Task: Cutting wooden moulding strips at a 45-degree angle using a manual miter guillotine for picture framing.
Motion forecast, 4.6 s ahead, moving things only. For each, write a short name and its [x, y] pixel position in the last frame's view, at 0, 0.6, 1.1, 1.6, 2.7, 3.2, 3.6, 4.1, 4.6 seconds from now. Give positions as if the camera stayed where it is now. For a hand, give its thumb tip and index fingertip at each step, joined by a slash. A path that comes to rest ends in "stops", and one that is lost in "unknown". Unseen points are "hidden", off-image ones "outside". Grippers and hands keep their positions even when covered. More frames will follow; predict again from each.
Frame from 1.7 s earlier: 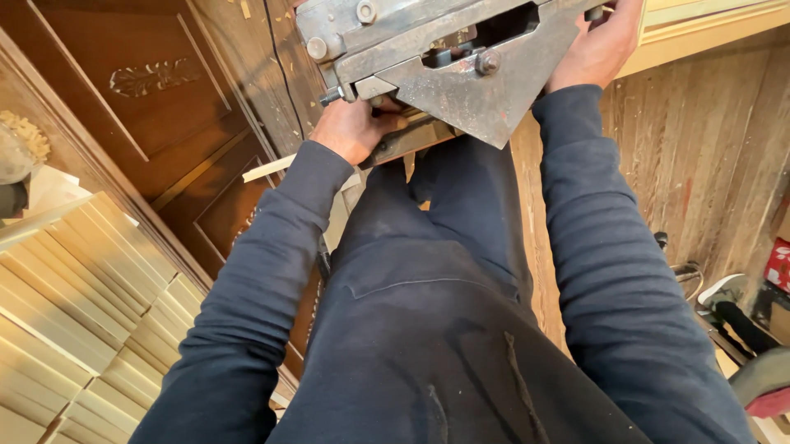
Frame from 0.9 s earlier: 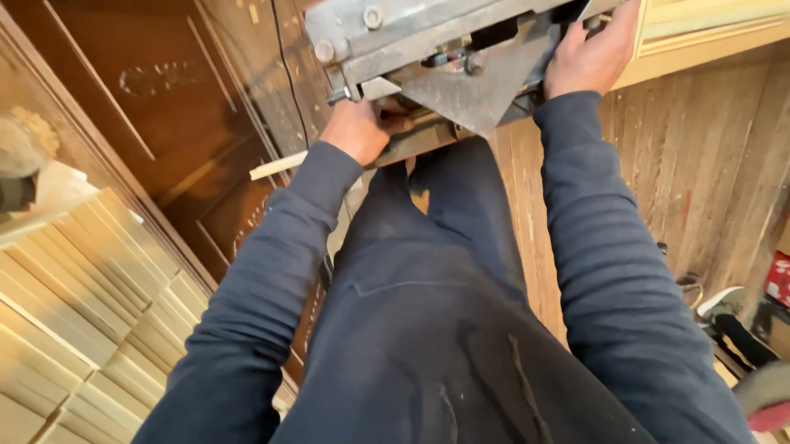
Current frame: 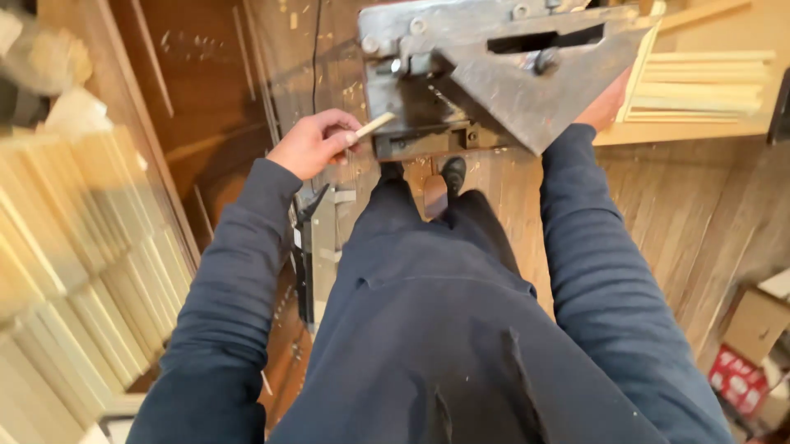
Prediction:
long pale wooden moulding strip: [323, 149] [436, 274] [459, 290] [434, 292] [426, 264] [430, 250] [563, 193] [621, 103] [606, 87]
small wooden moulding offcut: hidden [485, 226] [503, 239] [483, 239] [488, 213] [535, 195] [632, 210] [679, 113] [683, 91]
left hand: [350, 138]/[357, 134] [432, 237]/[450, 232] [476, 277]/[483, 261] [448, 274]/[458, 253] [422, 280]/[431, 272] [417, 268]/[412, 272] [542, 203]/[539, 195] [603, 108]/[607, 95] [598, 103]/[588, 99]
right hand: [611, 57]/[604, 48] [474, 232]/[463, 218] [483, 246]/[476, 244] [466, 246]/[457, 246] [466, 217]/[463, 223] [536, 187]/[520, 193] [616, 196]/[601, 188] [672, 92]/[636, 87] [675, 66]/[639, 75]

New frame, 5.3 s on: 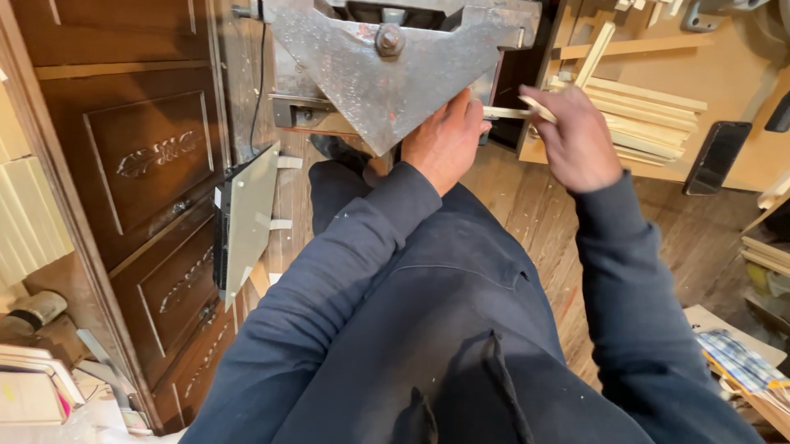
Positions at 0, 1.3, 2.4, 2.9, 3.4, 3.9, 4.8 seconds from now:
long pale wooden moulding strip: [489, 112] [490, 112] [490, 114] [484, 116] [482, 116] [494, 120] [509, 111]
small wooden moulding offcut: [539, 110] [506, 82] [516, 102] [517, 107] [518, 106] [520, 109] [649, 160]
left hand: [487, 126]/[470, 116] [464, 123]/[472, 110] [470, 119]/[471, 109] [465, 113]/[464, 100] [457, 135]/[451, 116] [457, 141]/[455, 115] [436, 113]/[430, 108]
right hand: [542, 116]/[529, 91] [501, 94]/[498, 89] [507, 112]/[489, 102] [502, 117]/[492, 109] [502, 118]/[492, 109] [508, 120]/[507, 115] [636, 136]/[612, 148]

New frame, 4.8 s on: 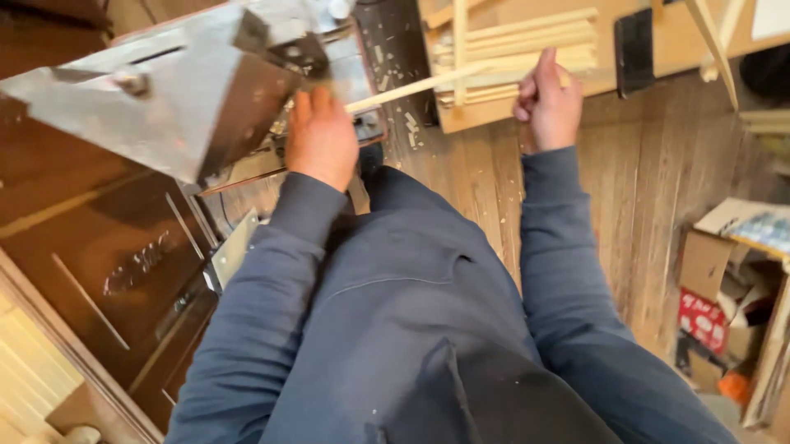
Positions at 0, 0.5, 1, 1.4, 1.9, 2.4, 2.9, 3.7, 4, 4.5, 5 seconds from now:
small wooden moulding offcut: [563, 78] [512, 72] [520, 75] [525, 67] [499, 77] [508, 72] [511, 74] stops
left hand: [341, 119]/[336, 117] [346, 113]/[339, 111] [338, 115]/[339, 110] [332, 118]/[337, 110] [340, 111]/[343, 105] [339, 109]/[347, 98] [330, 111]/[349, 95] stops
right hand: [539, 61]/[524, 82] [500, 69]/[497, 45] [503, 67]/[496, 50] [511, 55]/[501, 42] [482, 55]/[492, 46] [485, 49]/[497, 44] [487, 50]/[497, 48] [488, 49]/[495, 47] [487, 53]/[496, 49] [485, 58]/[494, 55] [485, 67]/[493, 53]

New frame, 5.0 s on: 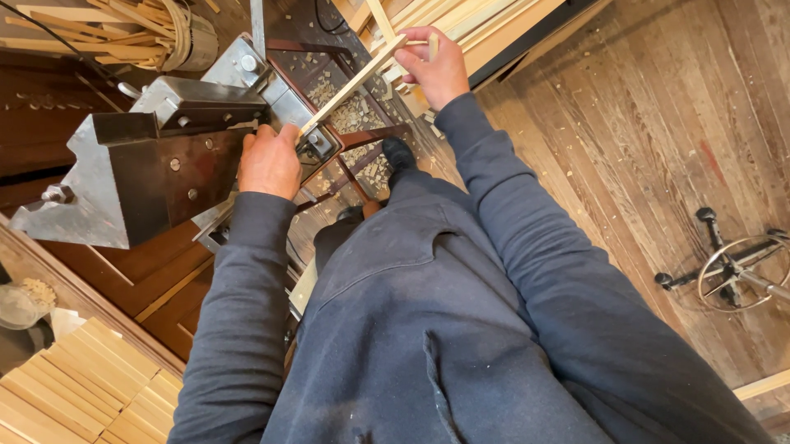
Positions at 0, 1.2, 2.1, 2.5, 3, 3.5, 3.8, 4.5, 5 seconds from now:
right hand: [399, 52]/[402, 36] [396, 53]/[395, 40] [399, 49]/[396, 42] [401, 49]/[396, 41] [401, 49]/[396, 41] [405, 46]/[396, 29] [419, 49]/[418, 19] [409, 40]/[408, 30] [408, 39]/[407, 30]

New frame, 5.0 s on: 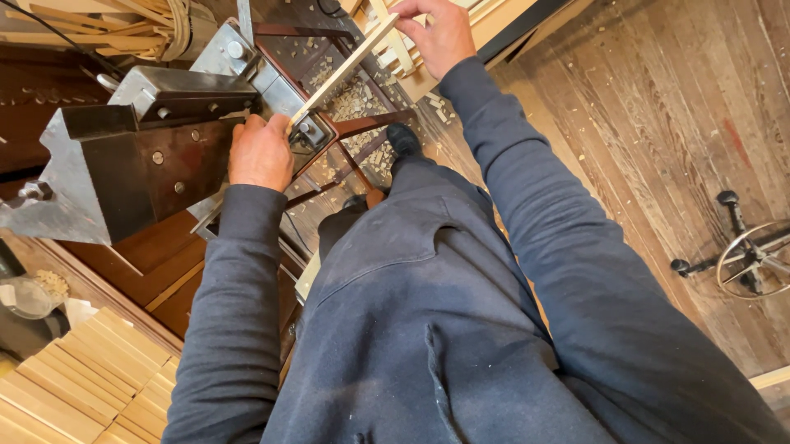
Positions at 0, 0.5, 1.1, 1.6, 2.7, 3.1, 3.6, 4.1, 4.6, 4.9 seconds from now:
long pale wooden moulding strip: [325, 88] [325, 91] [325, 89] [323, 88] [322, 100] [319, 101] [334, 83] [336, 102] [318, 136] [323, 139]
small wooden moulding offcut: [428, 20] [427, 26] [429, 24] [422, 23] [452, 157] [460, 191] hidden hidden hidden hidden
left hand: [280, 134]/[286, 126] [279, 136]/[286, 127] [278, 136]/[286, 126] [279, 135]/[284, 130] [279, 148]/[285, 142] [281, 149]/[283, 140] [280, 157]/[283, 155] [286, 157]/[286, 158] [326, 152]/[321, 145] [324, 164]/[321, 160]
right hand: [398, 20]/[397, 10] [400, 20]/[398, 11] [396, 23]/[394, 16] [392, 24]/[393, 15] [424, 130]/[416, 136] [445, 182]/[441, 206] [292, 135]/[286, 122] [297, 126]/[322, 122] [298, 135]/[319, 130] [308, 135]/[330, 125]

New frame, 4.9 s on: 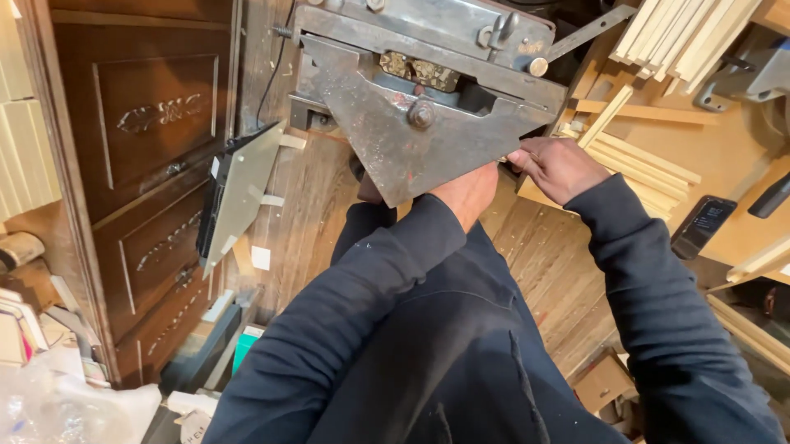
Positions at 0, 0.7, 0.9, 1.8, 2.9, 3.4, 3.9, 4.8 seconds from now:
long pale wooden moulding strip: [504, 159] [506, 164] hidden hidden [485, 149] [486, 148] [485, 151] [481, 159]
left hand: [474, 170]/[468, 156] [473, 169]/[471, 153] [478, 164]/[479, 136] [467, 156]/[471, 142] [467, 159]/[469, 155] [467, 157]/[466, 154] [464, 151]/[461, 147] [459, 144]/[453, 124]
right hand: [512, 154]/[519, 158] [509, 160]/[521, 162] [509, 161]/[510, 161] [505, 157]/[509, 158] [493, 152]/[505, 161] stops

